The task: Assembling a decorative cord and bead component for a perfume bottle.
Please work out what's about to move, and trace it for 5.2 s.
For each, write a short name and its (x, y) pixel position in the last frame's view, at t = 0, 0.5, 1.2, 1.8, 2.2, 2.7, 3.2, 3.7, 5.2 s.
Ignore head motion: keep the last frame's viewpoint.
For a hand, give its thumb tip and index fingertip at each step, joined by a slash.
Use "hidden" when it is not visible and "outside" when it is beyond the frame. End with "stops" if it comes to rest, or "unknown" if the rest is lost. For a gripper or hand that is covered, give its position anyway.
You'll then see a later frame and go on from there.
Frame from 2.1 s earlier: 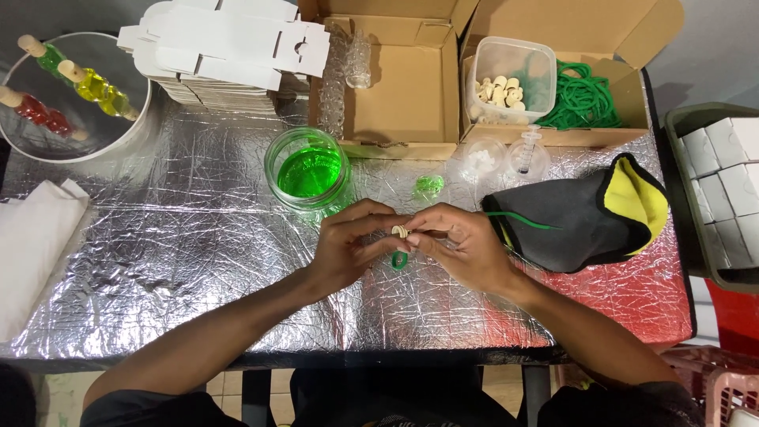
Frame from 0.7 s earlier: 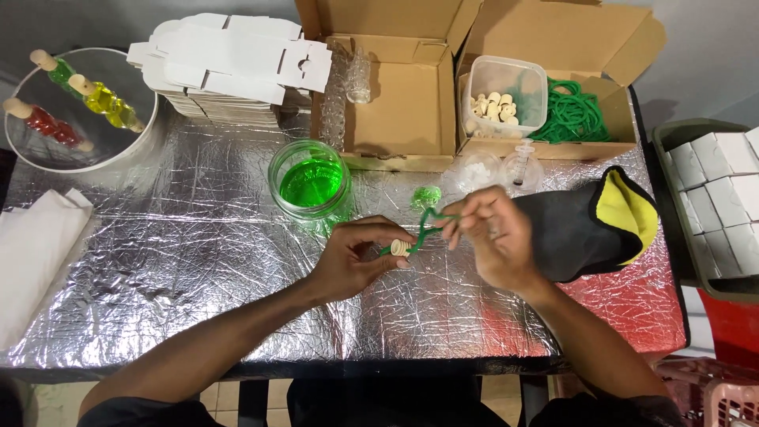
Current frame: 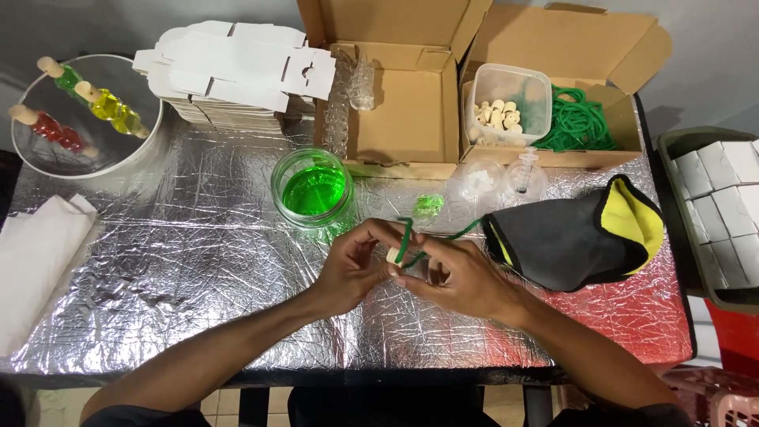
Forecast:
green cord: (409, 253) (404, 251) (403, 279) (413, 249) (429, 239) (438, 236) (434, 235) (430, 224) (417, 274)
wooden bottle cap: (395, 255) (390, 238) (397, 257) (388, 239) (384, 237) (378, 234) (373, 231) (372, 239) hidden
left hand: (406, 264)/(404, 246) (394, 242)/(403, 225) (396, 244)/(403, 255) (383, 231)/(402, 238) (393, 234)/(405, 251) (391, 242)/(406, 246) (368, 230)/(389, 225) (371, 240)/(377, 232) (416, 297)/(420, 292)
right hand: (407, 286)/(398, 241) (402, 305)/(391, 302) (432, 232)/(424, 233) (443, 237)/(427, 250) (473, 197)/(454, 214) (482, 193)/(467, 215) (493, 211)/(488, 241) (507, 183)/(496, 197) (432, 273)/(411, 258)

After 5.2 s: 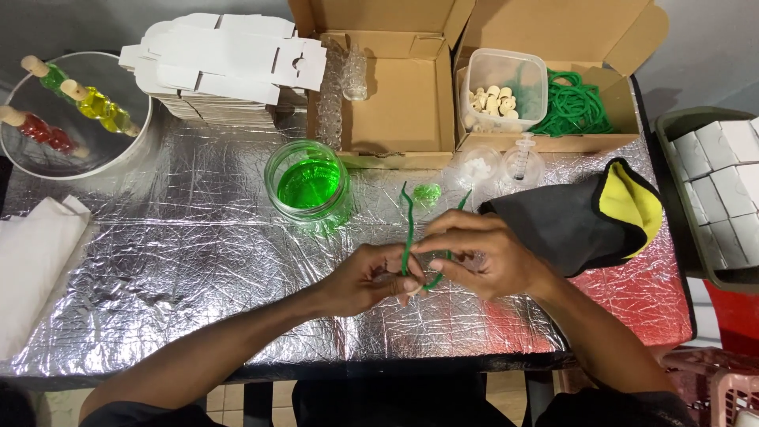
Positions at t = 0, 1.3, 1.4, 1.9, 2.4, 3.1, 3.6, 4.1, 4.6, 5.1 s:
green cord: (417, 263) (423, 257) (420, 254) (428, 241) (451, 207) (453, 200) (408, 272) stops
wooden bottle cap: hidden (402, 257) (401, 255) (399, 256) (395, 235) (394, 232) hidden hidden hidden (370, 281)
left hand: (417, 287)/(420, 281) (399, 261)/(410, 244) (400, 260)/(408, 236) (396, 256)/(407, 238) (390, 238)/(395, 217) (391, 233)/(396, 216) (406, 259)/(406, 219) (409, 269)/(414, 232) (405, 258)/(412, 232) (403, 252)/(409, 245)
right hand: (433, 262)/(411, 247) (435, 257)/(435, 260) (431, 249)/(428, 252) (457, 230)/(449, 232) (510, 173)/(511, 175) (529, 163)/(522, 156) (439, 253)/(428, 248) (423, 262)/(413, 255) (436, 244)/(424, 242) (427, 253)/(412, 218)

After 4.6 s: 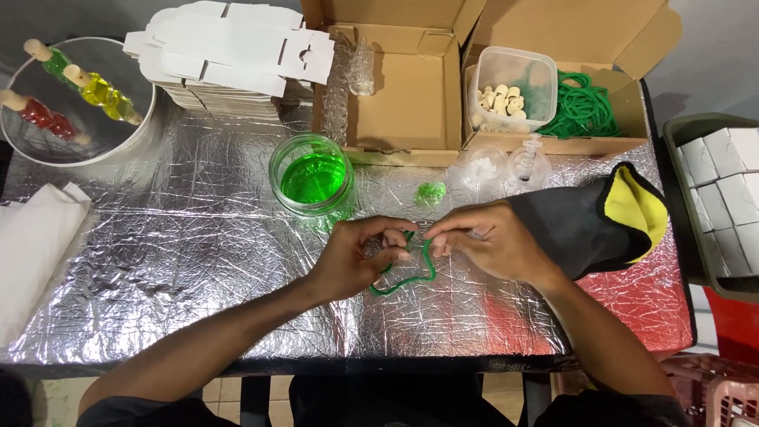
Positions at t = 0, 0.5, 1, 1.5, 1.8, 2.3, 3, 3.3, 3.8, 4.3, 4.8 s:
green cord: (413, 278) (412, 276) (412, 282) (414, 281) (414, 285) (412, 288) (409, 289) (407, 282) (409, 290) (458, 228) (455, 215)
left hand: (409, 258)/(417, 231) (408, 251)/(415, 244) (416, 262)/(413, 247) (416, 263)/(427, 255) (417, 272)/(423, 262) (415, 267)/(418, 256) (410, 261)/(413, 253) (407, 255)/(409, 250) (415, 269)/(419, 261) (419, 284)/(429, 278) (411, 271)/(424, 265)
right hand: (441, 244)/(430, 241) (433, 253)/(418, 217) (419, 256)/(414, 253) (416, 253)/(417, 252) (416, 256)/(418, 255) (426, 247)/(420, 246) (418, 249)/(404, 238) (419, 245)/(399, 231) (414, 259)/(407, 253) (516, 180)/(506, 185) (527, 172)/(528, 172)

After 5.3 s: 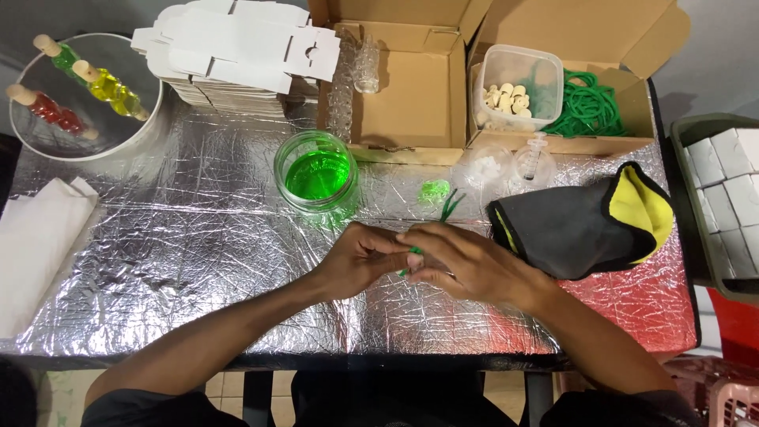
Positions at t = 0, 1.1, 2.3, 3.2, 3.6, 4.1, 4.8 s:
green cord: (417, 251) (443, 228) (435, 247) (449, 242) (444, 247) (459, 225) (488, 211)
wooden bottle cap: hidden (407, 237) (413, 248) (425, 236) (418, 242) (443, 226) (461, 199)
left hand: (412, 265)/(424, 258) (408, 242)/(397, 213) (416, 252)/(402, 216) (415, 257)/(412, 248) (411, 253)/(407, 253) (401, 241)/(399, 248) (412, 247)/(410, 232)
right hand: (414, 275)/(404, 238) (430, 230)/(428, 231) (416, 262)/(408, 240) (420, 247)/(421, 236) (415, 250)/(420, 238) (436, 241)/(434, 221) (454, 209)/(453, 184)

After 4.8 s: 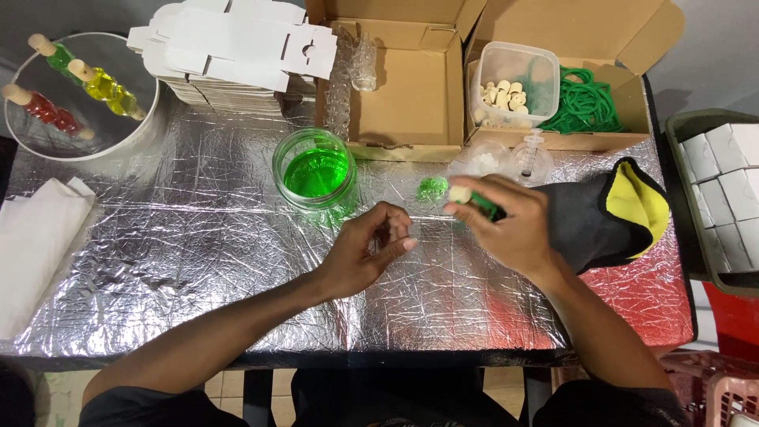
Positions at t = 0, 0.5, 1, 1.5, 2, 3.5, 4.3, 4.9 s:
green cord: (486, 206) (435, 238) (440, 209) (444, 206) (405, 238) (455, 198) (416, 246) (439, 241)
wooden bottle cap: (459, 195) (402, 238) hidden hidden hidden hidden hidden hidden
left hand: (411, 244)/(409, 228) (416, 249)/(424, 229) (397, 235)/(399, 235) (394, 237)/(392, 236) (412, 249)/(415, 231) (403, 235)/(414, 232) (404, 253)/(411, 260) (410, 249)/(431, 230)
right hand: (452, 205)/(451, 180) (426, 248)/(415, 236) (477, 196)/(472, 189) (502, 178)/(500, 175) (424, 244)/(411, 234) (521, 166)/(507, 167) (417, 252)/(403, 238) (432, 236)/(430, 237)

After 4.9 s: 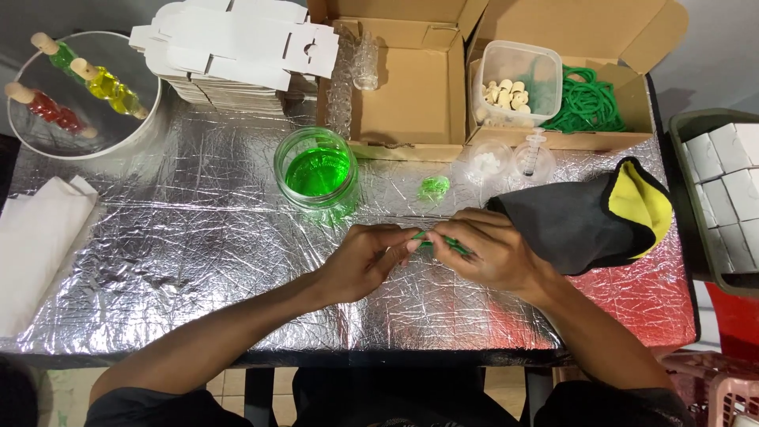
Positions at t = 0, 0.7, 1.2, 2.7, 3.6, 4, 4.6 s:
green cord: (441, 241) (428, 239) (456, 191) (400, 243) (399, 239) (384, 245) (489, 201)
left hand: (412, 248)/(433, 230) (408, 245)/(411, 224) (394, 222)/(416, 214) (415, 246)/(415, 239) (413, 244)/(417, 233) (411, 246)/(416, 239) (417, 251)/(423, 247)
right hand: (434, 236)/(432, 237) (426, 250)/(418, 237) (523, 158)/(510, 155) (433, 239)/(419, 215) (432, 238)/(420, 229) (426, 243)/(413, 240) (589, 145)/(583, 155)

